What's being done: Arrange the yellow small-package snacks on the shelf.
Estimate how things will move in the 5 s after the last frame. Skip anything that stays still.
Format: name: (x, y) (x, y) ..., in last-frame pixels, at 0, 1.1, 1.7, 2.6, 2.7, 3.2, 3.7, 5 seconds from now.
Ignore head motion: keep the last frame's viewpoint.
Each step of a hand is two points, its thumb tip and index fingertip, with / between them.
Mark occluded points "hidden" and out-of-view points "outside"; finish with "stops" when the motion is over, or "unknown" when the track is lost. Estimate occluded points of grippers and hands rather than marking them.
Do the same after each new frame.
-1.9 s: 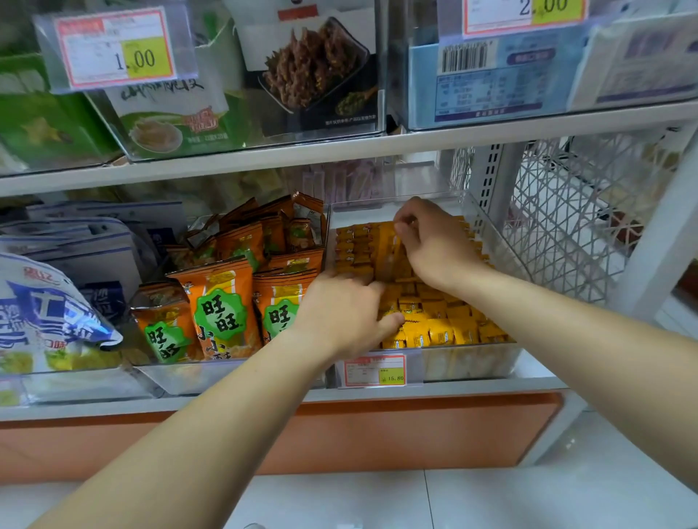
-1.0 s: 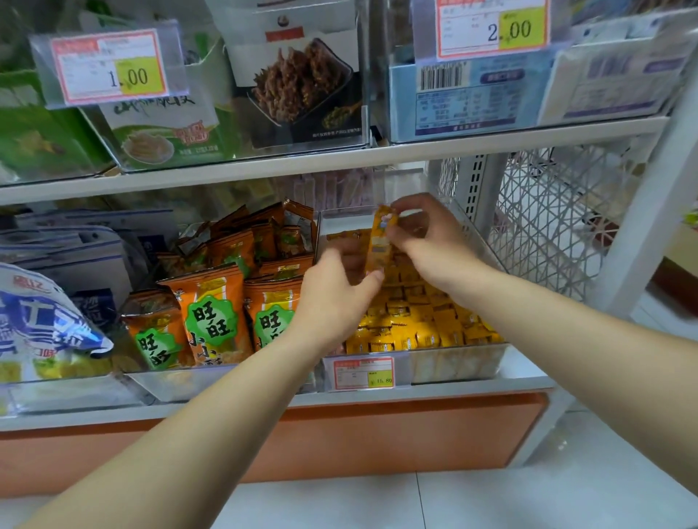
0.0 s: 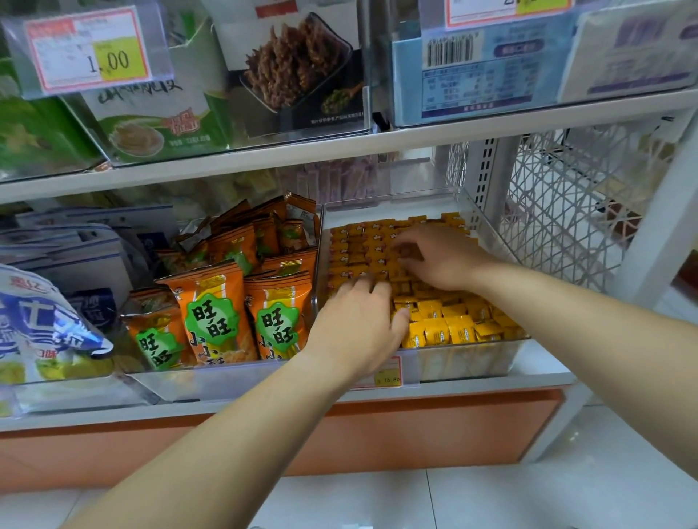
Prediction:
small yellow snack packet: hidden hidden hidden (422, 241) (428, 218) (407, 245) (420, 243) hidden
left hand: (405, 303)/(387, 289) (398, 261)/(379, 241) (412, 300)/(401, 278) (426, 304)/(418, 277) (416, 282)/(407, 259) (412, 259)/(398, 237) (421, 298)/(412, 275) (424, 239)/(423, 239)
right hand: (396, 259)/(385, 247) (411, 248)/(416, 216) (403, 246)/(397, 220) (432, 211)/(431, 212) (449, 201)/(450, 202) (420, 231)/(425, 199) (423, 240)/(416, 219) (481, 209)/(486, 208)

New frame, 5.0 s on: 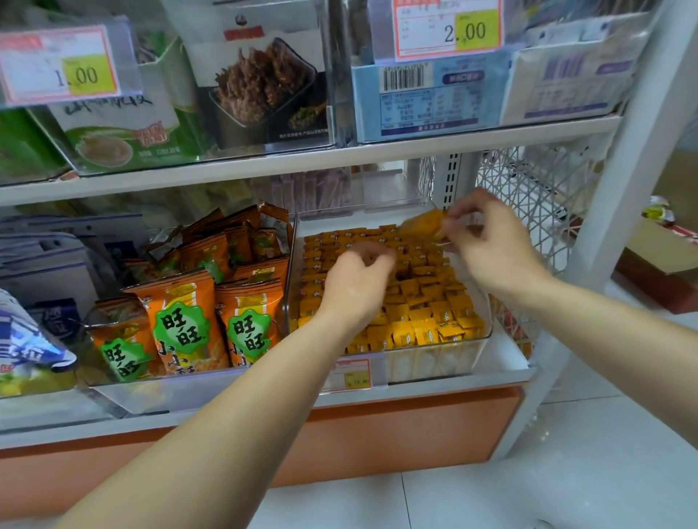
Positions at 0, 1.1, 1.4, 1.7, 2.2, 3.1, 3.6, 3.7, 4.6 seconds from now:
small yellow snack packet: (423, 227) (407, 258) hidden hidden hidden hidden hidden hidden hidden
small yellow snack packet: hidden hidden hidden hidden hidden (430, 256) (448, 253) (449, 253) hidden
left hand: (391, 246)/(391, 246) (397, 302)/(392, 287) (407, 302)/(395, 284) (449, 323)/(441, 288) (450, 328)/(441, 291) (426, 268)/(412, 248) (424, 313)/(416, 290) (423, 315)/(414, 290) (428, 320)/(425, 288)
right hand: (441, 218)/(445, 218) (405, 265)/(396, 246) (422, 263)/(412, 258) (441, 276)/(420, 267) (453, 265)/(440, 270) (437, 235)/(436, 202) (450, 253)/(440, 226) (447, 248)/(436, 223) (422, 274)/(420, 278)

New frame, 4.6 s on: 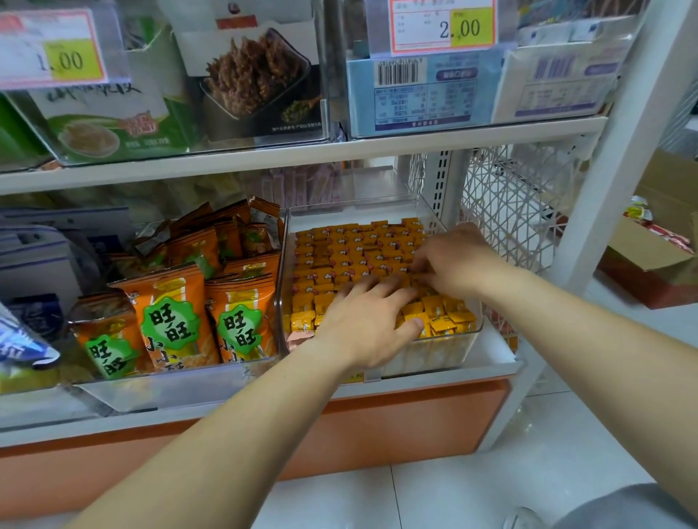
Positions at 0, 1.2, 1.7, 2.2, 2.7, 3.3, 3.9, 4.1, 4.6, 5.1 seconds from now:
small yellow snack packet: hidden (405, 244) (426, 255) hidden hidden hidden hidden hidden hidden hidden
small yellow snack packet: hidden hidden hidden hidden hidden (394, 250) (409, 238) (406, 260) hidden hidden
left hand: (419, 315)/(416, 284) (404, 257)/(388, 234) (403, 305)/(398, 288) (401, 310)/(402, 289) (398, 311)/(400, 290) (371, 242)/(374, 250) (398, 292)/(386, 262) (392, 307)/(387, 284) (387, 310)/(386, 290) (383, 304)/(381, 285)
right hand: (413, 270)/(411, 274) (420, 227)/(418, 198) (434, 250)/(423, 226) (419, 278)/(435, 283) (411, 273)/(399, 274) (412, 258)/(415, 253) (411, 233)/(417, 207) (408, 258)/(406, 235) (381, 283)/(370, 275) (416, 220)/(413, 224)

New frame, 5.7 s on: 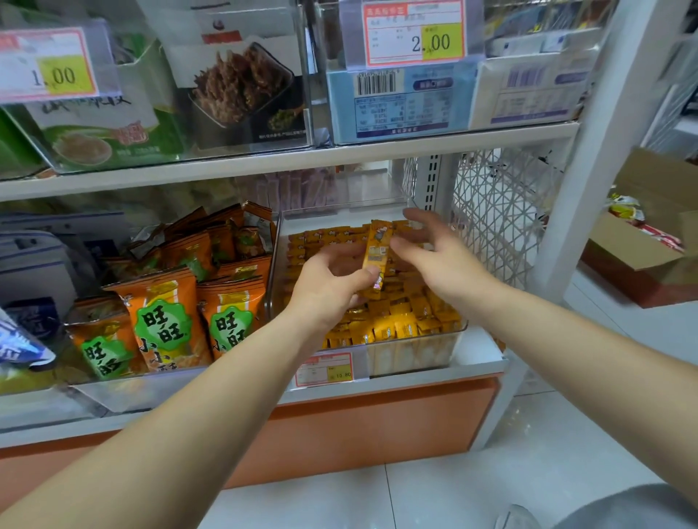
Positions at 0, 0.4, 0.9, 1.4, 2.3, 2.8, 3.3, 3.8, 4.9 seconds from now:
small yellow snack packet: hidden hidden hidden (363, 258) (364, 243) hidden hidden hidden hidden
small yellow snack packet: hidden hidden hidden hidden hidden hidden hidden (333, 274) (338, 252)
left hand: (376, 270)/(365, 250) (367, 307)/(358, 291) (363, 316)/(355, 292) (362, 316)/(356, 290) (343, 293)/(332, 263) (329, 321)/(328, 300) (329, 319)/(332, 302) (328, 318)/(332, 302) (313, 300)/(300, 273)
right hand: (389, 238)/(395, 213) (387, 252)/(391, 226) (350, 278)/(346, 270) (376, 226)/(375, 227) (371, 239)/(382, 212) (350, 285)/(346, 283) (335, 285)/(330, 286) (335, 260)/(334, 257) (340, 246)/(345, 223)

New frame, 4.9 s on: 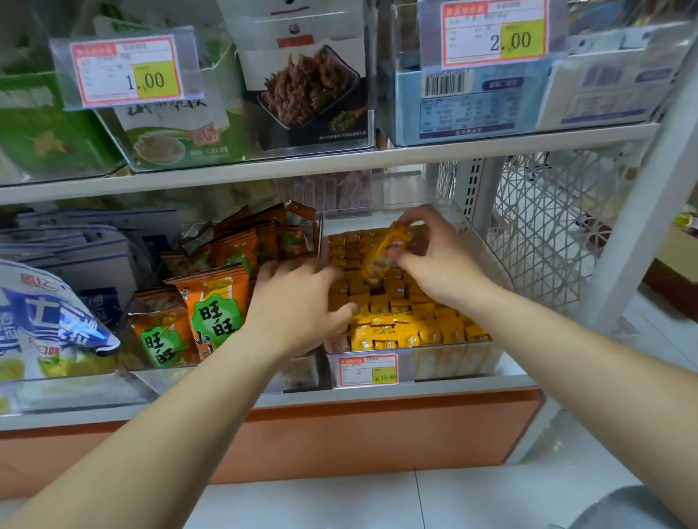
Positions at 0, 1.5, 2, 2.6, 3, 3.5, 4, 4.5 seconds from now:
small yellow snack packet: hidden (343, 269) (325, 254) (354, 260) (341, 280) hidden hidden hidden
small yellow snack packet: hidden hidden hidden hidden hidden hidden (359, 297) (340, 265)
left hand: (360, 301)/(345, 273) (344, 345)/(344, 332) (337, 270)/(321, 251) (321, 320)/(311, 288) (328, 323)/(313, 284) (334, 319)/(323, 288) (361, 344)/(359, 317) (332, 259)/(325, 259)
right hand: (386, 248)/(395, 224) (355, 234)/(356, 234) (340, 293)/(344, 287) (360, 254)/(365, 227) (349, 276)/(342, 248) (357, 306)/(355, 291) (363, 279)/(360, 280) (361, 291)/(361, 291)

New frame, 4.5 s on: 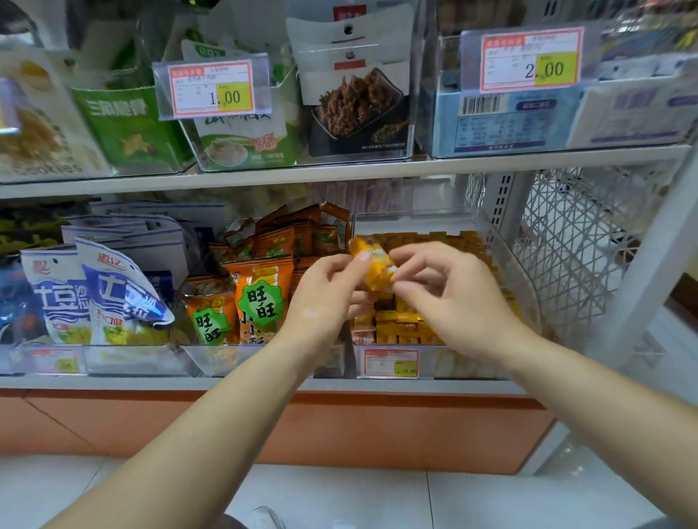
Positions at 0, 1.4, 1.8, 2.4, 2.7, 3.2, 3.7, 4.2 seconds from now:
small yellow snack packet: hidden (404, 296) (416, 244) (406, 270) (414, 281) hidden hidden hidden
small yellow snack packet: hidden hidden hidden hidden hidden hidden (432, 286) (401, 273)
left hand: (366, 257)/(359, 257) (407, 349)/(406, 308) (394, 274)/(389, 262) (414, 294)/(396, 265) (410, 340)/(403, 308) (429, 341)/(424, 305) (428, 341)/(424, 310) (411, 282)/(399, 273)
right hand: (391, 287)/(392, 286) (405, 289)/(403, 287) (437, 252)/(440, 247) (417, 251)/(421, 235) (417, 270)/(415, 250) (419, 309)/(413, 295) (439, 258)/(438, 260) (414, 301)/(416, 295)

